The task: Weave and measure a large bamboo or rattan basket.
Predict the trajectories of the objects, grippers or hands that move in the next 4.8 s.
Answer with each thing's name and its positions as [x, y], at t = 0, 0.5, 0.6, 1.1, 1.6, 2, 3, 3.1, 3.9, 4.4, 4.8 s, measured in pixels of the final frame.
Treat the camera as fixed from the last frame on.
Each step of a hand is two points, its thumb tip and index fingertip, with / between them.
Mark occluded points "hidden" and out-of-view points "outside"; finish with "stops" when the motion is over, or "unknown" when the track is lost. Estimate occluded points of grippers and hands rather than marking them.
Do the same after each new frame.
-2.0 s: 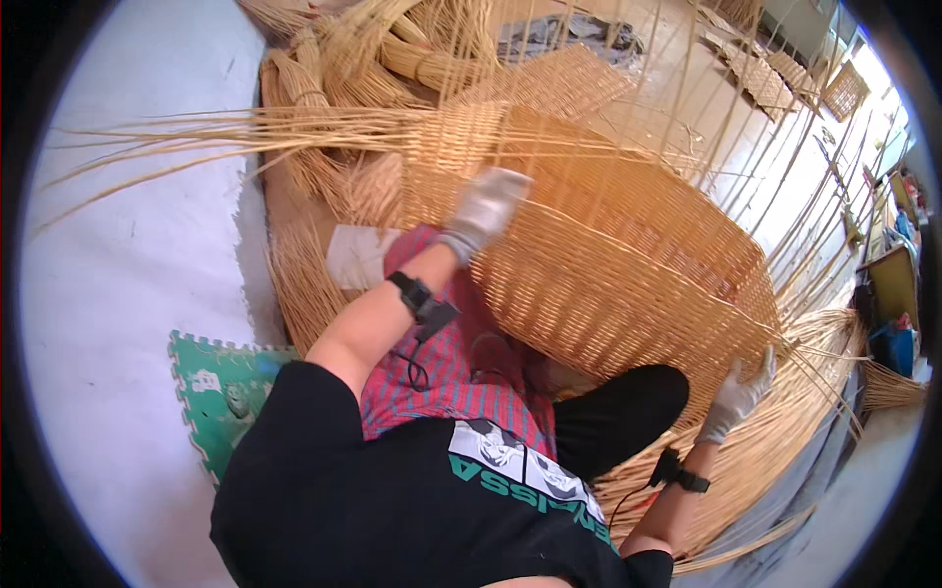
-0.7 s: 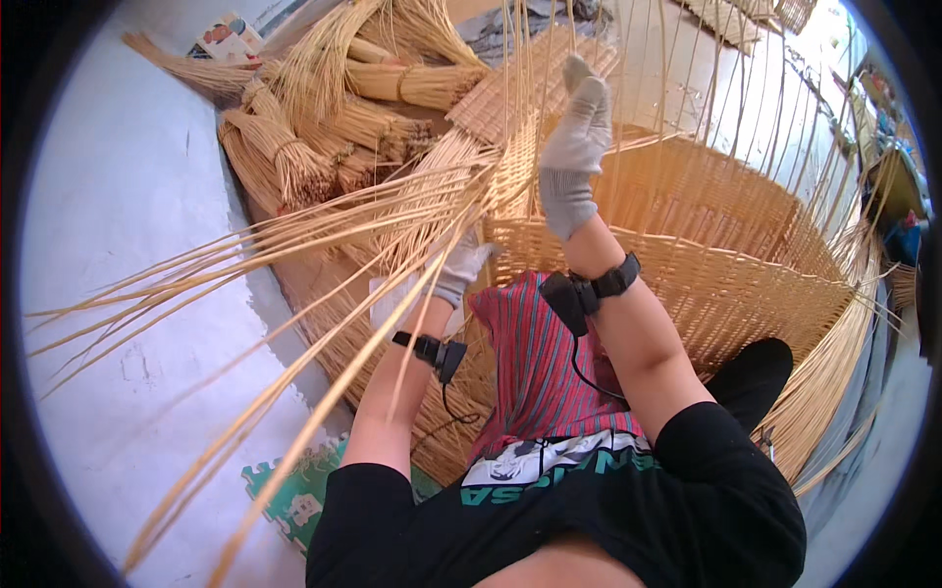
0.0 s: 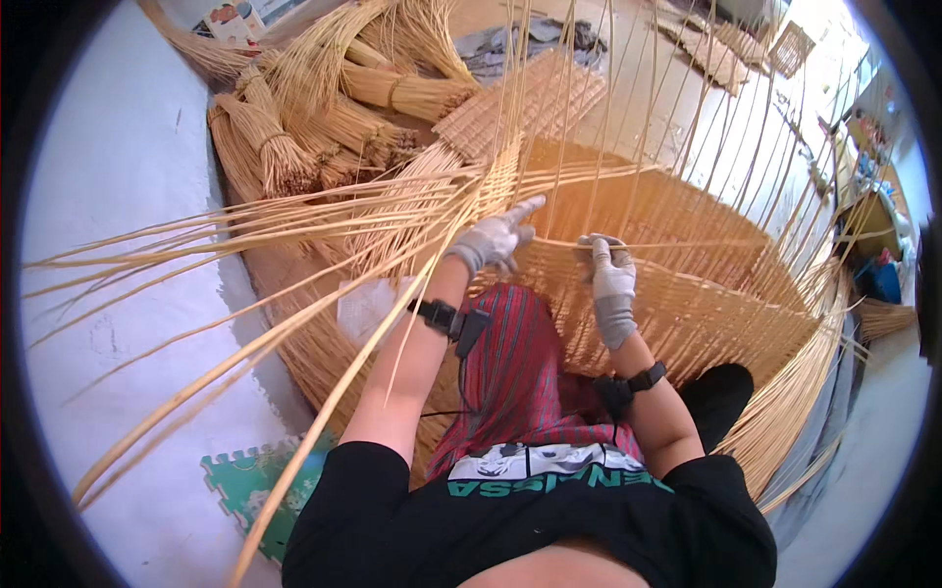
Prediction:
large woven wicker basket: [648, 265] [641, 265] [632, 267] [622, 271] [634, 279] [648, 286] [704, 306] [721, 313] [722, 309] [721, 305] [694, 291]
thin wicker strand: [640, 245] [628, 252] [634, 240] [649, 247] [681, 263] [724, 290] [780, 316] [782, 320] [807, 326] [794, 319] [800, 315]
left hand: [529, 231]/[531, 206] [529, 221]/[525, 217] [536, 221]/[519, 229] [591, 239]/[574, 247] [626, 282]/[653, 241] [664, 281]/[697, 267] [752, 325]/[780, 308] [757, 333]/[782, 308] [774, 327]/[796, 319] [790, 304]/[794, 298] [820, 320]/[843, 306]
right hand: [597, 235]/[592, 231] [624, 236]/[631, 221] [610, 247]/[610, 243] [639, 215]/[650, 196] [677, 221]/[692, 195] [736, 280]/[751, 269] [792, 316]/[803, 302] [799, 286]/[809, 269] [844, 327]/[843, 319] [797, 317]/[801, 318] [797, 304]/[803, 308]

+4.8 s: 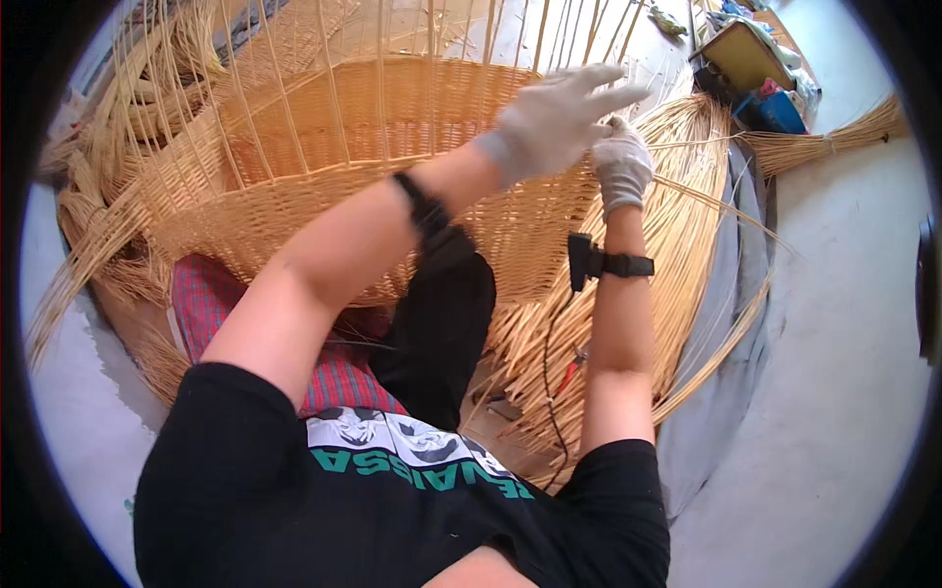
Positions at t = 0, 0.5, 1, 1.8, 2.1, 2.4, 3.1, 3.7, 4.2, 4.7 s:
large woven wicker basket: [368, 173] [343, 182] [205, 210] [172, 210] [172, 210] [256, 177] [290, 175] [251, 179] [273, 175] [278, 173]
thin wicker strand: hidden hidden hidden [140, 395] [211, 186] [239, 170] [149, 58] [272, 175] [307, 170] [279, 161]
left hand: [604, 131]/[639, 93] [491, 158]/[499, 127] [162, 223]/[164, 220] [91, 219]/[90, 200] [95, 222]/[97, 209] [177, 211]/[165, 198] [184, 191]/[174, 199] [162, 211]/[166, 200] [198, 177]/[198, 160] [210, 172]/[203, 182]
right hand: [589, 129]/[607, 132] [564, 174]/[604, 160] [493, 191]/[520, 154] [146, 384]/[147, 366] [229, 142]/[217, 160] [243, 162]/[243, 156] [159, 99]/[155, 62] [173, 221]/[174, 172] [244, 217]/[253, 191] [246, 121]/[260, 88]

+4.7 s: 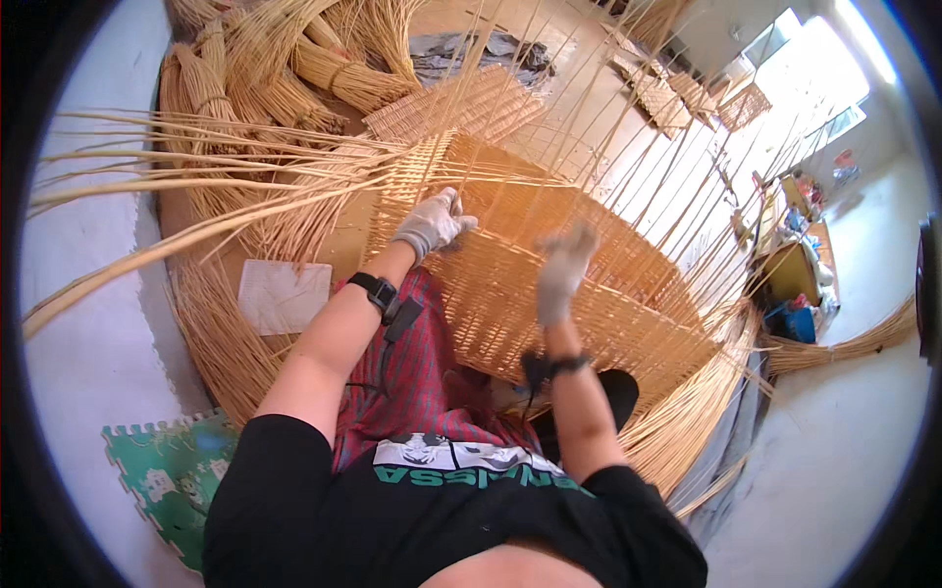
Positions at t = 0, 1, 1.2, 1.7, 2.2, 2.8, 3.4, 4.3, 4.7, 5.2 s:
large woven wicker basket: [545, 268] [541, 274] [536, 274] [548, 278] [557, 287] [560, 293] [538, 281] [549, 287] [546, 286] [547, 279]
thin wicker strand: [567, 268] [610, 295] [601, 291] [636, 310] [670, 327] [690, 337] hidden hidden hidden hidden
thin wicker strand: hidden hidden hidden hidden hidden hidden hidden [438, 155] [466, 131] [504, 103]
left hand: [473, 213]/[455, 213] [543, 245]/[522, 238] [583, 268]/[571, 259] [601, 280]/[611, 253] [641, 325]/[673, 310] [677, 352]/[696, 329] [612, 313]/[623, 304] [381, 244]/[369, 215] [377, 250]/[368, 213] [382, 255]/[366, 208]
right hand: [566, 221]/[585, 205] [632, 296]/[636, 286] [619, 289]/[621, 284] [659, 321]/[658, 319] [697, 323]/[701, 317] [720, 312]/[735, 294] [680, 349]/[700, 336] [438, 162]/[473, 204] [457, 133]/[452, 147] [475, 123]/[467, 113]

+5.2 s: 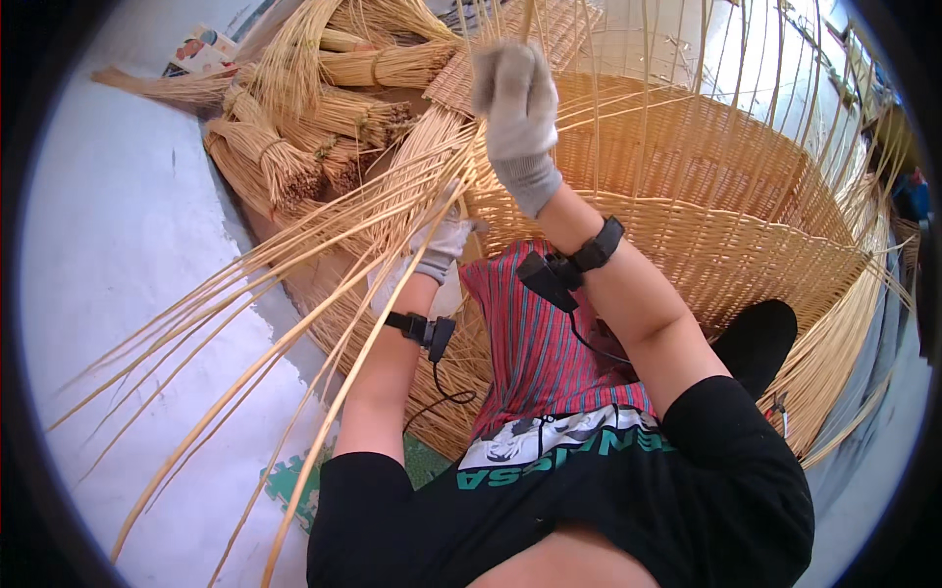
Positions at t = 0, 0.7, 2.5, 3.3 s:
thin wicker strand: [525, 29] [607, 189] [707, 215] [769, 223]
left hand: [488, 228]/[456, 186] [540, 176]/[544, 153] [624, 183]/[608, 158] [717, 230]/[745, 203]
right hand: [504, 66]/[492, 57] [593, 162]/[588, 154] [731, 198]/[743, 177] [813, 177]/[821, 154]

